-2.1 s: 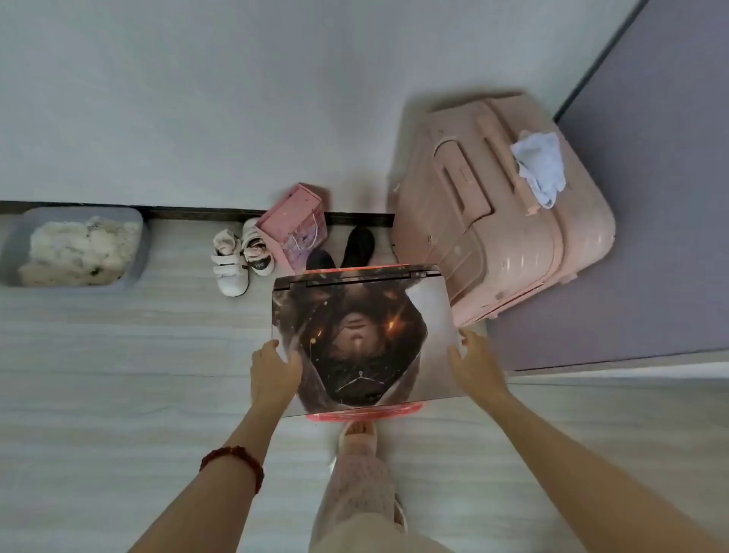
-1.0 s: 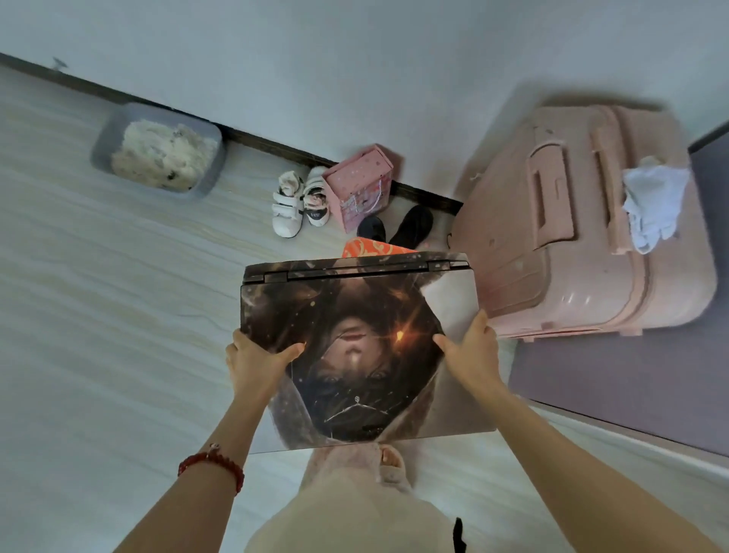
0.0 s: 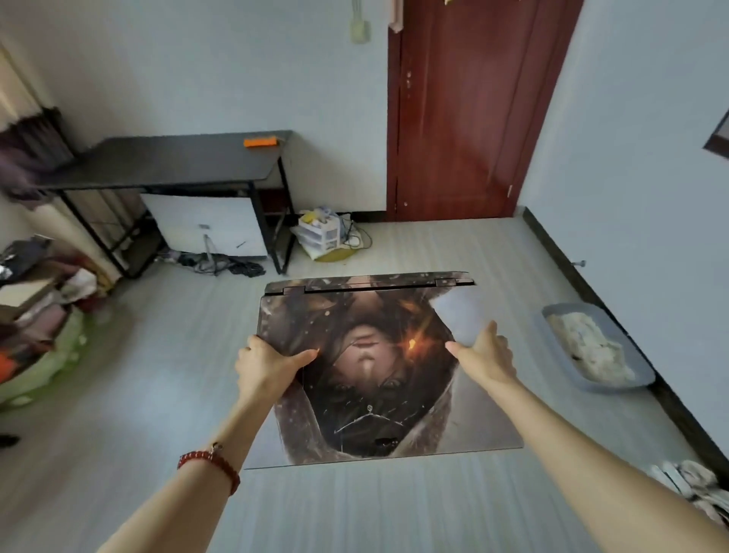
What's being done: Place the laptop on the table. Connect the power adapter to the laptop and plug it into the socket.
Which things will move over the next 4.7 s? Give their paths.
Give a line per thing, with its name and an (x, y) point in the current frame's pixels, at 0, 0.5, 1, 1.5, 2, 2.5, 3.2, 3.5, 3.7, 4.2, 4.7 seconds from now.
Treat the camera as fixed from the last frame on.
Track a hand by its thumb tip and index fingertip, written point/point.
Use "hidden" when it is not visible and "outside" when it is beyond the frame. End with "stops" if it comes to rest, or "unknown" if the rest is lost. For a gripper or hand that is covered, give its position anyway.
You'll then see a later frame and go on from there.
laptop with printed portrait lid: (376, 365) (233, 262) (166, 193) (135, 161) (147, 152) (164, 158) (175, 160) stops
left hand: (318, 348)/(266, 345) (182, 254)/(140, 265) (123, 185)/(87, 196) (101, 152)/(77, 160) (121, 144)/(104, 149) (142, 150)/(132, 155) (155, 152)/(141, 154) (156, 153)/(141, 154) (154, 151)/(140, 151) (87, 153)/(84, 154) outside
right hand: (447, 342)/(488, 324) (275, 234)/(305, 221) (197, 170)/(220, 162) (161, 144)/(179, 141) (168, 138)/(183, 137) (179, 144)/(193, 145) (191, 148)/(205, 148) (190, 149)/(206, 147) (188, 146)/(202, 142) (114, 149)/(113, 151) (27, 190)/(24, 195)

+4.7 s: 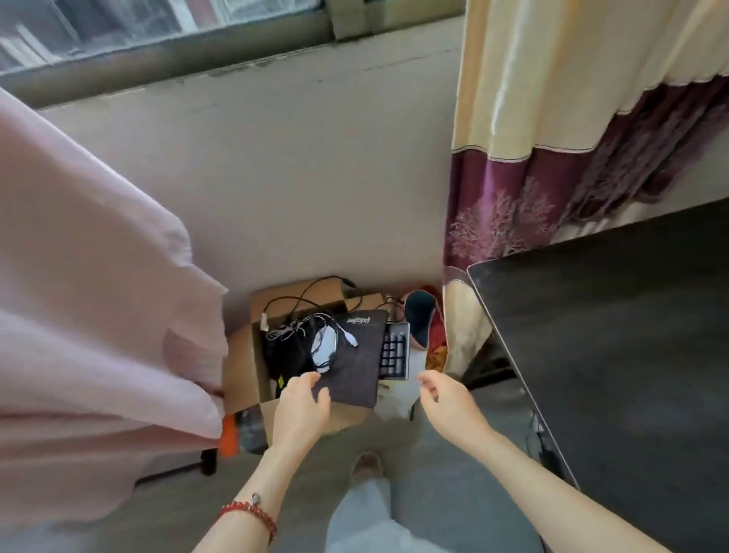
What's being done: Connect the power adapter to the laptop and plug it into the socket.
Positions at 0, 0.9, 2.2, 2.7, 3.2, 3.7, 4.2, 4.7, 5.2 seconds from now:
black power adapter with cables: (285, 359) (286, 364) (404, 162) outside outside outside outside outside outside
left hand: (322, 388)/(318, 372) (313, 325)/(310, 335) (409, 66)/(408, 58) outside outside outside outside outside outside
right hand: (422, 385)/(415, 372) (364, 329)/(363, 322) (442, 103)/outside unknown

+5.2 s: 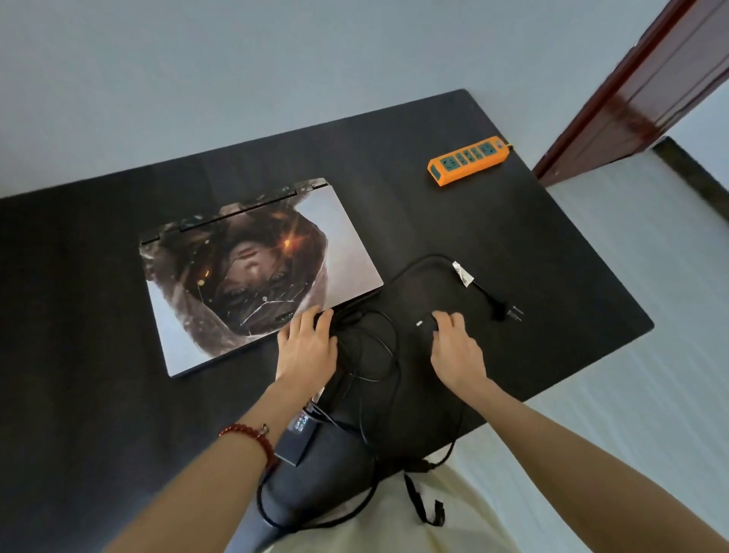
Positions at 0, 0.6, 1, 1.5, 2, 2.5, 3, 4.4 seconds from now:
black power adapter with cables: (303, 426) (303, 426) hidden hidden hidden hidden hidden (289, 418)
left hand: (332, 335)/(327, 307) (289, 186)/(280, 163) (269, 194)/(261, 185) (270, 194)/(267, 203) (262, 200)/(255, 206) (258, 198)/(254, 205) (253, 198)/(252, 209) (353, 381)/(299, 346)
right hand: (433, 334)/(436, 315) (440, 92)/(417, 53) (326, 148)/(319, 133) (288, 170)/(283, 168) (274, 182)/(267, 185) (273, 186)/(264, 190) (284, 184)/(266, 190) (478, 298)/(480, 272)

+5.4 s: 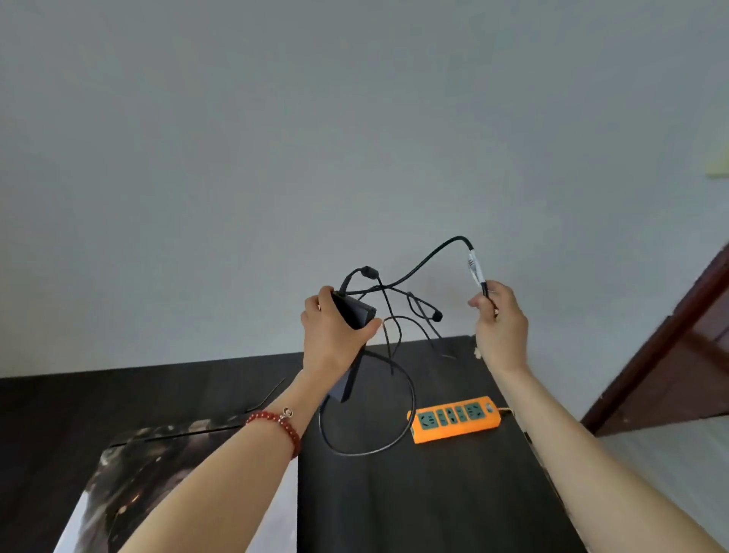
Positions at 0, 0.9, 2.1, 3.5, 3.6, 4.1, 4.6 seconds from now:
black power adapter with cables: (349, 348) (349, 356) (360, 359) (359, 362) stops
left hand: (380, 322)/(338, 293) (380, 370)/(376, 330) (421, 429)/(407, 406) (405, 457)/(392, 426) (405, 457)/(392, 425) (405, 458)/(391, 426) (398, 456)/(392, 428)
right hand: (486, 300)/(478, 288) (455, 360)/(455, 353) (436, 399)/(430, 399) (424, 412)/(423, 410) (423, 416)/(423, 413) (426, 416)/(424, 415) (429, 432)/(434, 412)

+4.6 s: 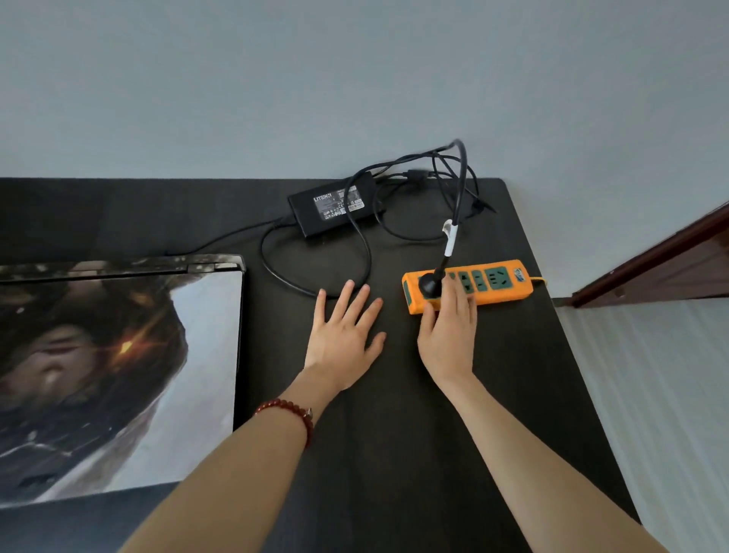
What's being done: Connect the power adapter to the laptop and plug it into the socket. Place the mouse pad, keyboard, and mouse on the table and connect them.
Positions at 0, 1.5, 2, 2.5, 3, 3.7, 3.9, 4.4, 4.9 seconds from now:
left hand: (383, 330)/(377, 293) outside outside outside outside outside outside outside unknown
right hand: (429, 303)/(441, 277) outside outside outside outside outside outside outside outside

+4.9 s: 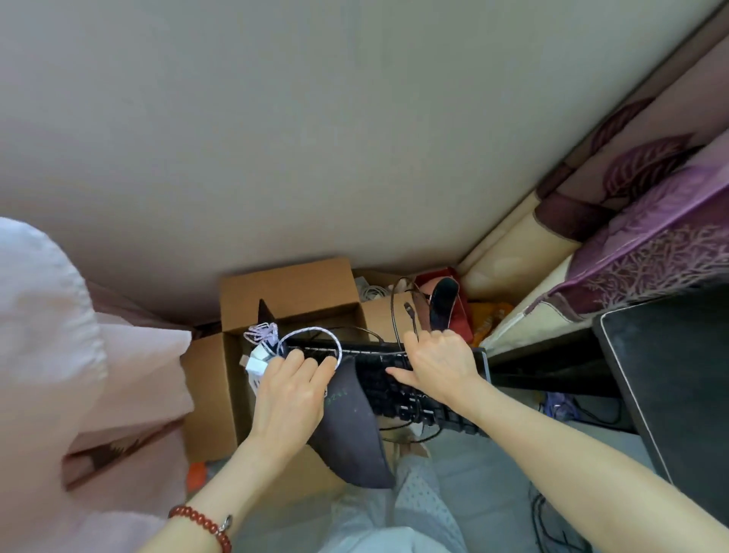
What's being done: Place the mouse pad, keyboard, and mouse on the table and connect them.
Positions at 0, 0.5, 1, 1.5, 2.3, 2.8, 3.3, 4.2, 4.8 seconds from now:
white wired mouse: (264, 367) (367, 378) hidden hidden outside outside hidden hidden hidden
black mouse pad with green pattern: (333, 413) (514, 440) hidden outside outside outside hidden outside outside
black wired keyboard: (387, 385) (711, 500) hidden outside outside outside stops
left hand: (311, 379)/(325, 364) (541, 359)/(548, 347) unknown
right hand: (391, 379)/(425, 361) (712, 459)/outside unknown

